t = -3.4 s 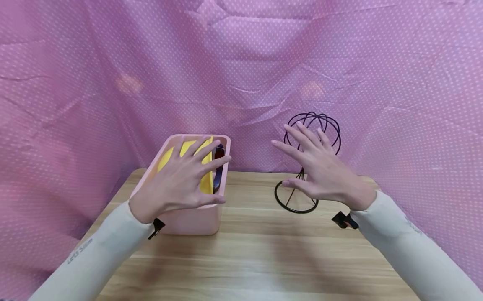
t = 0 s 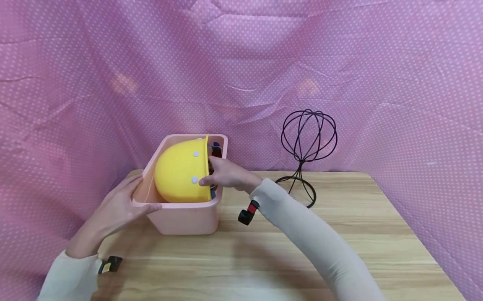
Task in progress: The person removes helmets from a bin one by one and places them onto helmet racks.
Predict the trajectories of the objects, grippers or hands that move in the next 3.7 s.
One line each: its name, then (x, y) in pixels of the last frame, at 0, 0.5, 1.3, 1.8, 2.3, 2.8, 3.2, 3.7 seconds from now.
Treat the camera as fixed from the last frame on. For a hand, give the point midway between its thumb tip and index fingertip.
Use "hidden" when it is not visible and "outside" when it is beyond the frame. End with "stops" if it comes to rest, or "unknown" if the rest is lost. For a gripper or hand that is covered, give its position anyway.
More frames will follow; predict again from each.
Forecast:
yellow hard hat: (183, 171) (184, 170) (184, 167) (184, 158) (187, 142) (209, 115) (244, 94) (281, 80)
right hand: (195, 176) (195, 173) (200, 163) (206, 153) (212, 139) (238, 118) (274, 99) (313, 91)

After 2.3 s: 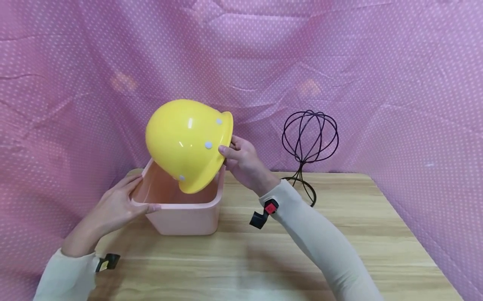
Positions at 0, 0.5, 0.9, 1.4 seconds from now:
yellow hard hat: (189, 144) (211, 117) (247, 96) (285, 82)
right hand: (213, 141) (240, 119) (278, 101) (316, 94)

